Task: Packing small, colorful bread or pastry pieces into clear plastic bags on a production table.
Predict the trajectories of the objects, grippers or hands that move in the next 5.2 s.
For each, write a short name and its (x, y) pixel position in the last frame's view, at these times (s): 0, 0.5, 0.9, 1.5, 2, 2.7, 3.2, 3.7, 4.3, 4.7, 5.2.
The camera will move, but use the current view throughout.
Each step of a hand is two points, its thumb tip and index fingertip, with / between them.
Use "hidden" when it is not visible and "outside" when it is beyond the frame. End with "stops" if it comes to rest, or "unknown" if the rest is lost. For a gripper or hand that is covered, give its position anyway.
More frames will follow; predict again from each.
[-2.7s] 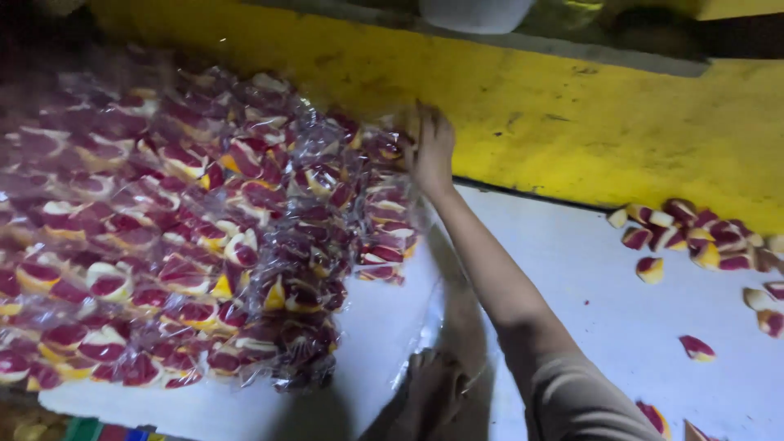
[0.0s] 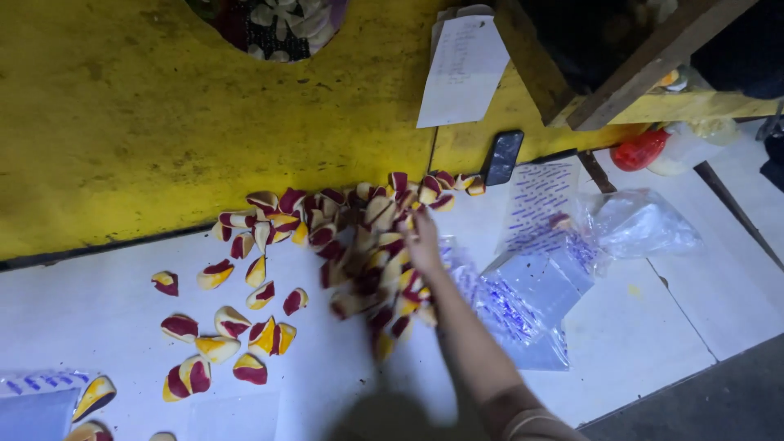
clear plastic pastry bag: hidden hidden (227, 428) outside outside outside outside outside outside outside outside
blue-printed plastic wrapper: (463, 276) (463, 276) (463, 276) (347, 309) (539, 286) stops
heap of red and yellow pastries: (368, 257) (313, 279) (311, 281) (248, 297) stops
red and yellow pastry bunch: hidden hidden hidden hidden hidden hidden hidden hidden hidden (268, 439) (373, 374)
right hand: (404, 224)/(409, 212) (465, 178)/(465, 179) (410, 202)/(413, 187) (369, 320)/(359, 295) (376, 378)/(359, 374) outside outside/(237, 434) outside outside (265, 439)/(274, 428) (365, 372)/(383, 367)

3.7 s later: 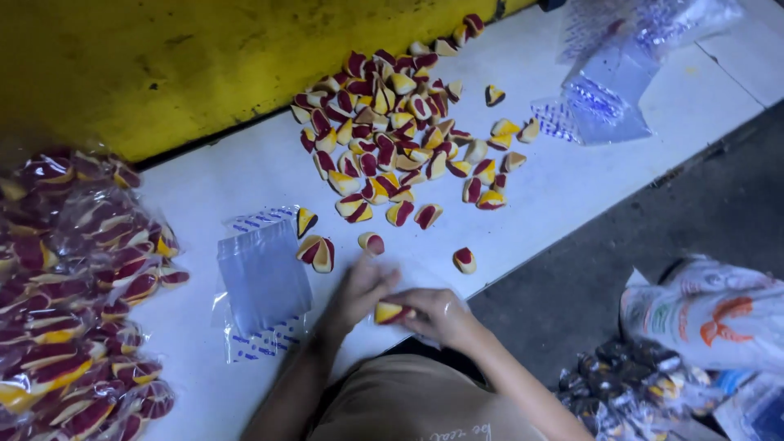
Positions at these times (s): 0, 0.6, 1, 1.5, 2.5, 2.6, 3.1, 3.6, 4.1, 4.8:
clear plastic pastry bag: (392, 300) (382, 277) (404, 267) (422, 255) (398, 298) (379, 293) (369, 292) (408, 270) (460, 235) (159, 246)
red and yellow pastry bunch: (391, 312) (368, 302) (398, 292) (424, 280) (402, 312) (382, 310) (371, 307) (417, 282) (477, 253) hidden
red and yellow pastry bunch: hidden hidden (459, 199) (513, 151) (390, 281) (373, 278) (359, 278) (392, 260) (443, 225) hidden
red and yellow pastry bunch: hidden hidden hidden hidden (479, 220) (479, 220) (460, 181) (480, 177) (465, 225) hidden
left hand: (394, 276)/(383, 255) (380, 301)/(387, 285) (397, 276)/(391, 272) (417, 260)/(416, 259) (403, 284)/(400, 275) (382, 284)/(380, 273) (362, 283)/(366, 270) (406, 255)/(404, 247) (484, 215)/(447, 211) (283, 304)/(235, 303)
right hand: (395, 322)/(388, 305) (442, 239)/(441, 240) (457, 198)/(459, 193) (507, 150)/(519, 144) (402, 283)/(405, 277) (411, 278)/(404, 266) (464, 182)/(467, 168) (474, 191)/(475, 175) (486, 232)/(464, 213) (162, 212)/(170, 225)

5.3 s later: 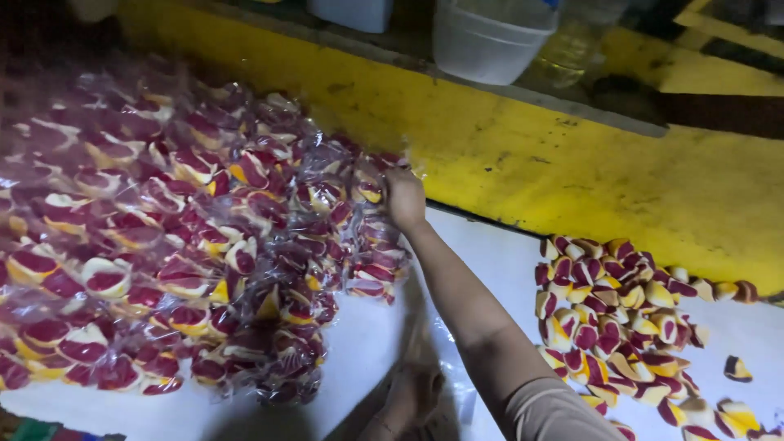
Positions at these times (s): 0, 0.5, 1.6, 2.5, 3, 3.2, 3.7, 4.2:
red and yellow pastry bunch: hidden hidden hidden (653, 436) (662, 381) (673, 426) outside outside
left hand: (439, 380)/(432, 387) (425, 362)/(432, 358) outside outside outside outside outside outside
right hand: (387, 187)/(385, 187) (379, 179)/(374, 162) outside outside/(656, 428) (642, 394)/(663, 388) (659, 432)/(674, 414) outside outside

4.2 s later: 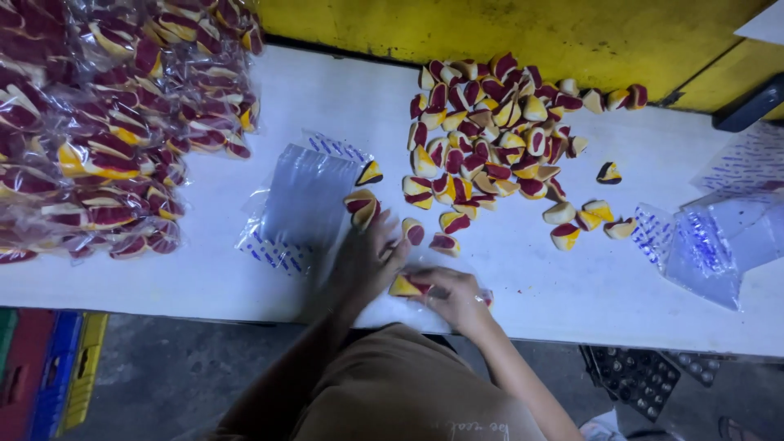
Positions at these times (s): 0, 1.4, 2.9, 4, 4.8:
clear plastic pastry bag: (410, 292) (288, 250) (317, 267) (357, 276) (373, 258)
red and yellow pastry bunch: (409, 285) (279, 256) (314, 277) (354, 289) (373, 283)
red and yellow pastry bunch: hidden (443, 219) (324, 250) (344, 263) (360, 249)
red and yellow pastry bunch: hidden hidden hidden (493, 225) (420, 245)
left hand: (414, 251)/(416, 246) (294, 245)/(299, 242) (330, 248)/(334, 237) (348, 262)/(358, 252) (372, 253)/(364, 239)
right hand: (413, 297)/(408, 281) (433, 225)/(439, 207) (334, 254)/(330, 240) (484, 231)/(497, 217) (428, 239)/(427, 225)

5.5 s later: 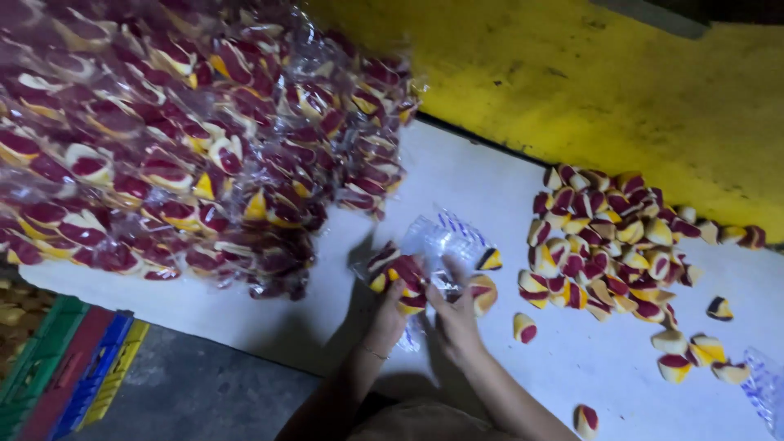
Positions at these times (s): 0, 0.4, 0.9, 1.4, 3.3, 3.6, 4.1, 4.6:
clear plastic pastry bag: (399, 277) (363, 119) hidden hidden hidden hidden hidden hidden
clear plastic pastry bag: hidden hidden (433, 314) (512, 388) (542, 383) (567, 402) (511, 364) (501, 358)
red and yellow pastry bunch: hidden hidden hidden hidden (537, 364) (558, 410) (499, 376) (490, 371)
red and yellow pastry bunch: hidden hidden hidden hidden (649, 307) (649, 307) (634, 304) (645, 307)
left hand: (406, 268)/(405, 261) (419, 312)/(417, 302) (435, 312)/(435, 301) (491, 338)/(485, 351) (579, 372)/(583, 358) (580, 389)/(557, 395) (507, 358)/(507, 355) (499, 353)/(501, 350)
right hand: (440, 279)/(460, 260) (371, 118)/(363, 112) (443, 307)/(450, 299) (563, 374)/(560, 376) (522, 370)/(519, 357) (574, 419)/(564, 401) (628, 313)/(629, 289) (637, 309)/(648, 300)

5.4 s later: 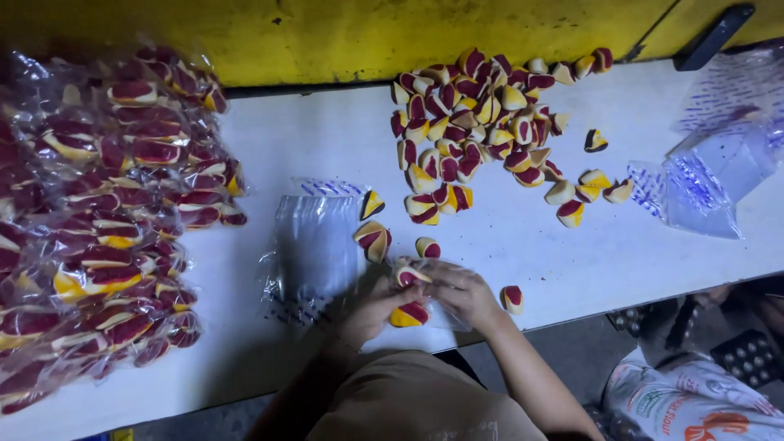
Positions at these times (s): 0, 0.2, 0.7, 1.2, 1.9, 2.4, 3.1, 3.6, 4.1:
clear plastic pastry bag: (413, 296) (427, 297) (383, 283) (397, 299) (371, 286) (378, 270) (260, 210) (207, 182) (207, 182)
clear plastic pastry bag: hidden hidden hidden hidden hidden hidden hidden (310, 263) (406, 303)
red and yellow pastry bunch: (409, 315) (429, 316) (400, 305) (418, 323) (379, 312) (382, 303) (238, 225) hidden hidden
red and yellow pastry bunch: (410, 276) (427, 274) (388, 282) (405, 301) (360, 285) (350, 273) hidden hidden hidden
red and yellow pastry bunch: (454, 197) (454, 197) (454, 203) (490, 202) (510, 200) (405, 260) hidden hidden hidden
left hand: (430, 283)/(423, 273) (448, 288)/(443, 270) (406, 276)/(399, 269) (419, 301)/(411, 283) (380, 286)/(372, 272) (383, 269)/(377, 255) (262, 257)/(260, 241) (322, 264)/(317, 261) (391, 268)/(389, 267)
right hand: (422, 290)/(419, 290) (433, 284)/(433, 282) (461, 203)/(477, 190) (496, 209)/(500, 188) (506, 213)/(518, 194) (390, 267)/(388, 253) (241, 187)/(238, 189) (215, 223)/(195, 184) (410, 259)/(407, 262)

